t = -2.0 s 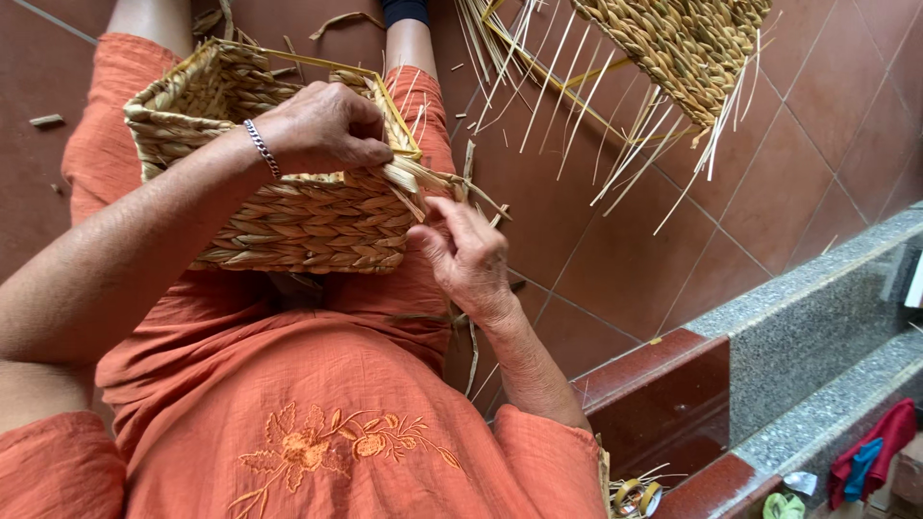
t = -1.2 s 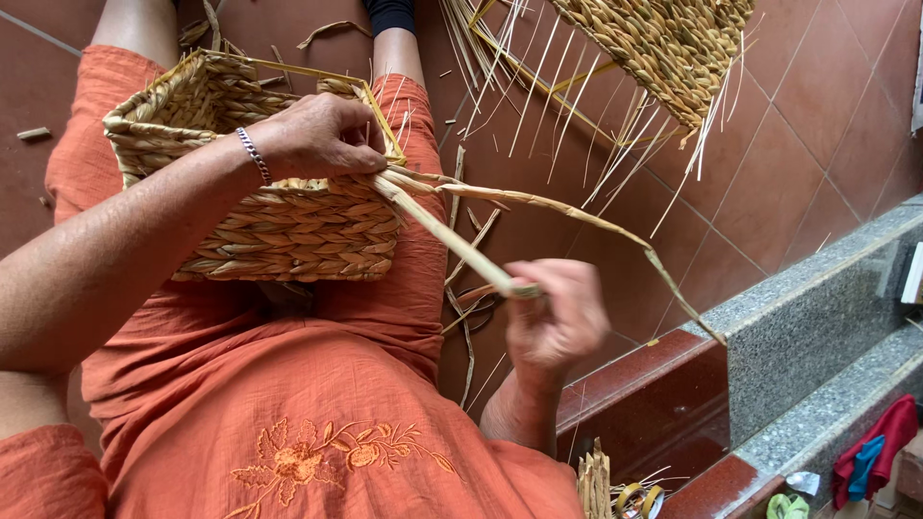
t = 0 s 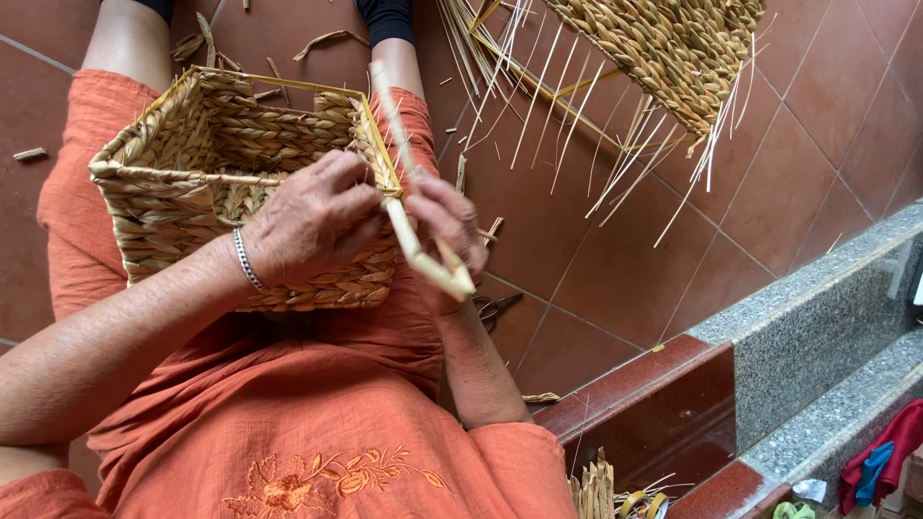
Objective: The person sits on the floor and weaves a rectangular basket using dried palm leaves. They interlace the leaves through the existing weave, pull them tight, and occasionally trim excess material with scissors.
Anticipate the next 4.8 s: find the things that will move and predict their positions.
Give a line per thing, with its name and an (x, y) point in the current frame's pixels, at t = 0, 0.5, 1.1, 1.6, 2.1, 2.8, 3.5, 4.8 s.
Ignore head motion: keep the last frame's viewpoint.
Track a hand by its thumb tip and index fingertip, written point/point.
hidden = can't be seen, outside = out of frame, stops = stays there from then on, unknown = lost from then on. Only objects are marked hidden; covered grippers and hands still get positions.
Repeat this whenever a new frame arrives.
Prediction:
thick pale dried leaf strand: (444, 281) (371, 275) (385, 265) (403, 232) (356, 154) (367, 184) (382, 202) (385, 205)
long thin dried leaf strand: (411, 202) (388, 156) (424, 197) (378, 202) (353, 146) (358, 185) (368, 189) (368, 140)
left hand: (376, 226)/(378, 201) (317, 128)/(331, 123) (373, 176)/(382, 179) (360, 139)/(347, 139) (308, 93)/(285, 70) (366, 179)/(378, 178) (381, 165)/(375, 142) (386, 189)/(371, 190)
right hand: (405, 212)/(412, 200) (377, 216)/(385, 208) (385, 205)/(387, 181) (383, 211)/(391, 195) (388, 201)/(398, 178) (380, 210)/(388, 185) (400, 209)/(411, 188) (403, 232)/(397, 208)

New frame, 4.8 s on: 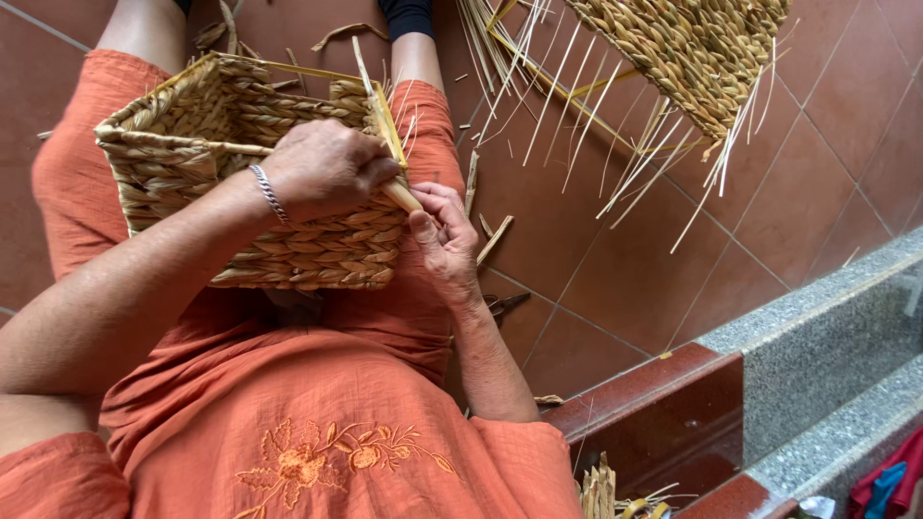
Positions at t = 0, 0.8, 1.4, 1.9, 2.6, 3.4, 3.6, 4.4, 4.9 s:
rectangular woven basket: (252, 176) (259, 125) (300, 141) (306, 137) (309, 127) (274, 112) (251, 113) (247, 108) (257, 115)
thick pale dried leaf strand: (397, 187) (157, 83) (261, 136) (264, 140) (104, 135) (113, 188) (275, 236) (266, 244) (243, 241)
long thin dried leaf strand: (382, 123) (212, 299) (212, 299) (212, 299) (212, 299) (212, 299) (212, 299) (270, 261) (258, 269)
left hand: (399, 171)/(383, 173) (53, 127)/(80, 137) (213, 143)/(225, 138) (232, 165)/(237, 157) (77, 163)/(92, 153) (164, 217)/(158, 220) (297, 258)/(299, 240) (168, 168)/(152, 155) (167, 152)/(148, 123)
right hand: (414, 215)/(409, 191) (399, 68)/(413, 37) (405, 112)/(434, 79) (405, 106)/(439, 73) (404, 98)/(437, 64) (366, 86)/(389, 51) (261, 134)/(262, 159) (222, 196)/(233, 199) (139, 247)/(89, 237)

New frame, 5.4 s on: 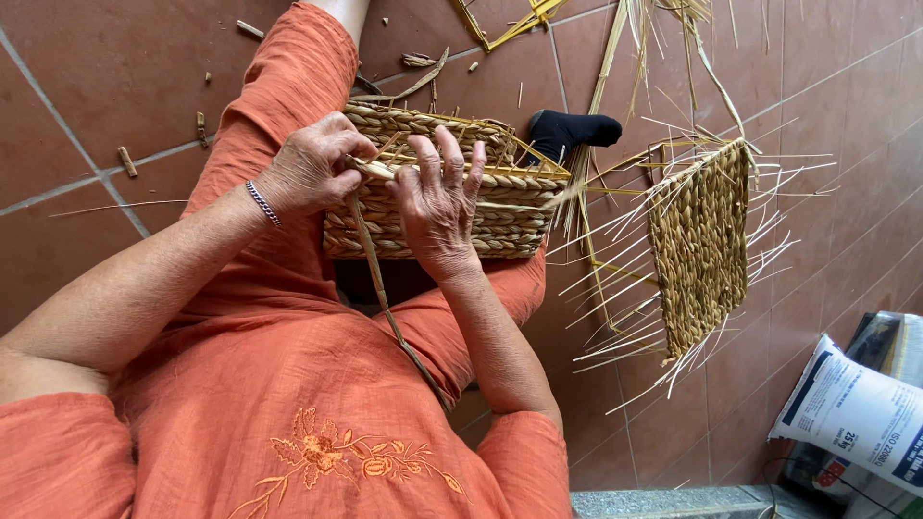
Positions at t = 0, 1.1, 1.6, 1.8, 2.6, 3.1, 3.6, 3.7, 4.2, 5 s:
thick pale dried leaf strand: (483, 202) (475, 204) (409, 176) (474, 206) (464, 195) (464, 217) (451, 208) (452, 209) (432, 209) (424, 203)
long thin dried leaf strand: (384, 300) (384, 300) (384, 300) (384, 300) (384, 300) (384, 300) (375, 191) (432, 214) (521, 179) (502, 198)
left hand: (355, 172)/(370, 155) (363, 171)/(359, 162) (354, 178)/(352, 168) (353, 181)/(356, 170) (363, 159)/(353, 153) (372, 151)/(365, 145) (372, 144)/(385, 103) (386, 170)/(382, 144) (401, 199)/(386, 173) (391, 147)/(390, 130)
right hand: (391, 184)/(404, 173) (395, 168)/(412, 160) (374, 174)/(393, 168) (382, 165)/(397, 163) (384, 150)/(406, 152) (390, 177)/(399, 183) (366, 216)/(383, 209) (388, 204)/(399, 201) (435, 158)/(447, 161) (421, 176)/(437, 192)

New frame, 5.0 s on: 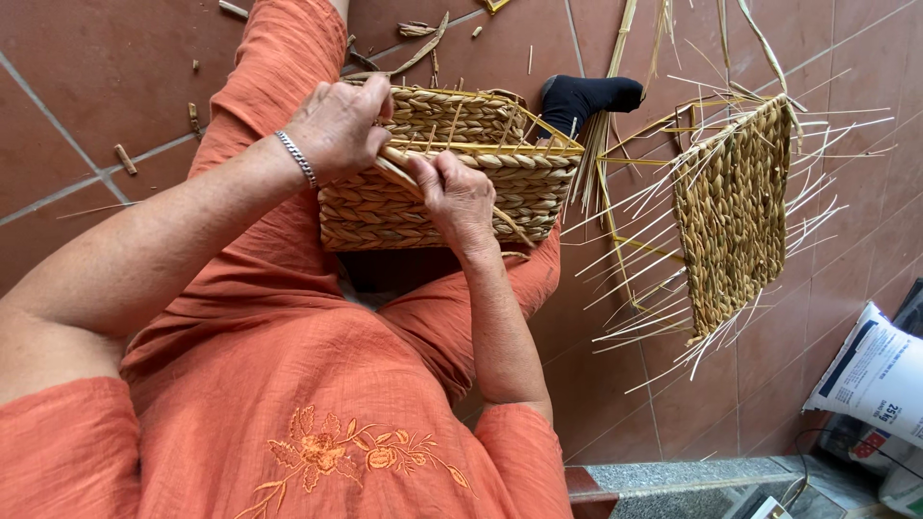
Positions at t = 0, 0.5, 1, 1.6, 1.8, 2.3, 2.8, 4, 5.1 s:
rectangular woven basket: (444, 170) (442, 170) (445, 173) (450, 174) (447, 174) (443, 171) (446, 178) (442, 179) (414, 167)
thick pale dried leaf strand: (418, 187) (438, 199) (423, 183) (426, 175) (422, 178) (427, 177) (445, 153) (469, 165) (439, 169)
long thin dried leaf strand: (469, 195) (473, 182) (446, 162) (488, 201) (444, 197) (440, 165) (457, 179) (463, 215) (463, 215)
left hand: (380, 128)/(377, 109) (394, 139)/(397, 137) (408, 174)/(395, 151) (394, 151)/(383, 155) (397, 139)/(394, 128) (402, 140)/(404, 134) (437, 166)/(414, 149) (426, 121)/(421, 100) (326, 124)/(343, 80)
right hand: (413, 158)/(433, 174) (403, 192)/(412, 163) (415, 147)/(422, 141) (417, 156)/(431, 164) (416, 160)/(428, 169) (428, 190)/(439, 175) (451, 147)/(460, 139) (526, 185)/(549, 200) (502, 209)/(522, 238)

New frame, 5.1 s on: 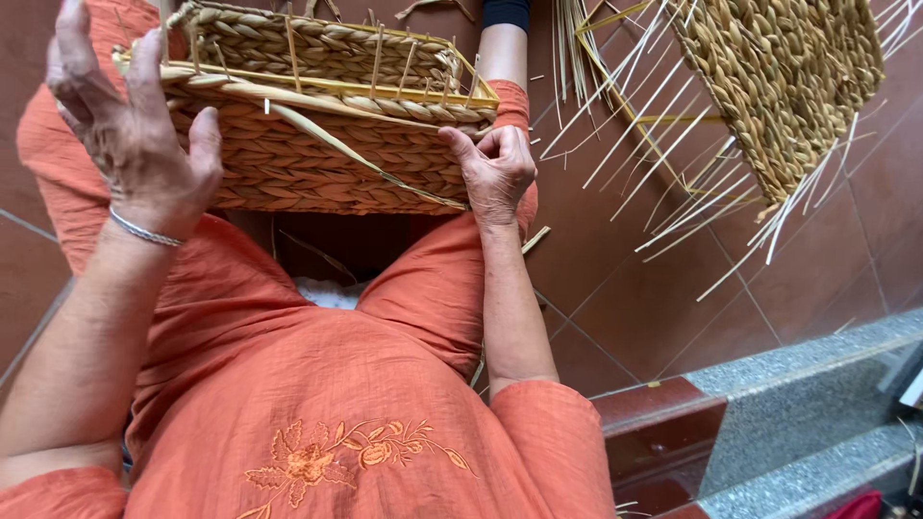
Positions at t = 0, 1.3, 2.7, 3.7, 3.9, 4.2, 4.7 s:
rectangular woven basket: (325, 123) hidden (342, 142) (341, 84) (344, 85) (345, 87) (338, 91)
thick pale dried leaf strand: (361, 112) (347, 133) (347, 133) (454, 106) (457, 119) (462, 133) (396, 104)
long thin dried leaf strand: (361, 161) (361, 161) (361, 161) (436, 110) (437, 119) (360, 121) (372, 82)
tan dried leaf strand: (534, 241) (534, 241) (582, 223) (421, 85) (426, 104) (369, 85) (396, 9)
right hand: (446, 130)/(486, 155) (409, 183)/(420, 174) (579, 246)/(584, 231) (321, 73)/(357, 85) (331, 85)/(353, 89) (357, 137)/(361, 91) (380, 68)/(369, 64)

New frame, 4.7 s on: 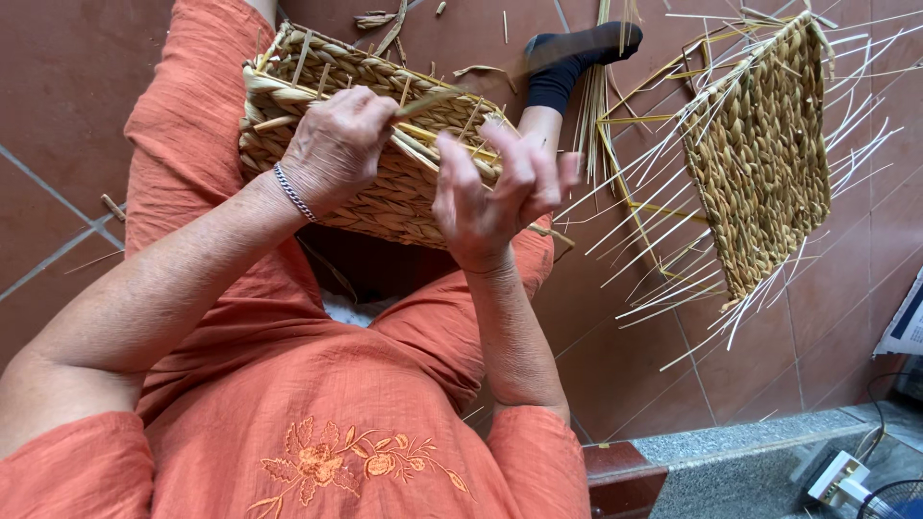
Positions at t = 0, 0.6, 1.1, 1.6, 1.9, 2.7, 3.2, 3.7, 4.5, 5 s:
rectangular woven basket: (387, 141) (390, 140) (394, 145) (394, 146) (395, 150) (393, 143) (392, 140) (393, 133) (401, 125) (395, 139)
thick pale dried leaf strand: (433, 161) (467, 204) (427, 199) (427, 196) (445, 214) (409, 197) (405, 197) (413, 204) (381, 72) (399, 119)
long thin dried leaf strand: (425, 144) (446, 130) (459, 162) (449, 175) (462, 192) (478, 212) (480, 200) (492, 202) (493, 210) (492, 212)
tan dried leaf strand: (461, 89) (489, 158) (447, 147) (457, 166) (466, 174) (438, 58) (470, 31) (470, 31) (425, 77) (399, 103)
left hand: (388, 128)/(389, 118) (394, 136)/(398, 126) (380, 146)/(382, 144) (392, 120)/(392, 123) (400, 131)/(397, 128) (408, 136)/(409, 129) (394, 112)/(412, 116) (413, 134)/(419, 141) unknown
right hand: (449, 144)/(446, 142) (415, 155)/(408, 135) (425, 145)/(451, 159) (436, 192)/(457, 199) (467, 270)/(483, 261) (413, 164)/(412, 149) (414, 156)/(414, 131) (417, 148)/(423, 127) (413, 158)/(411, 133) (411, 158)/(408, 133)

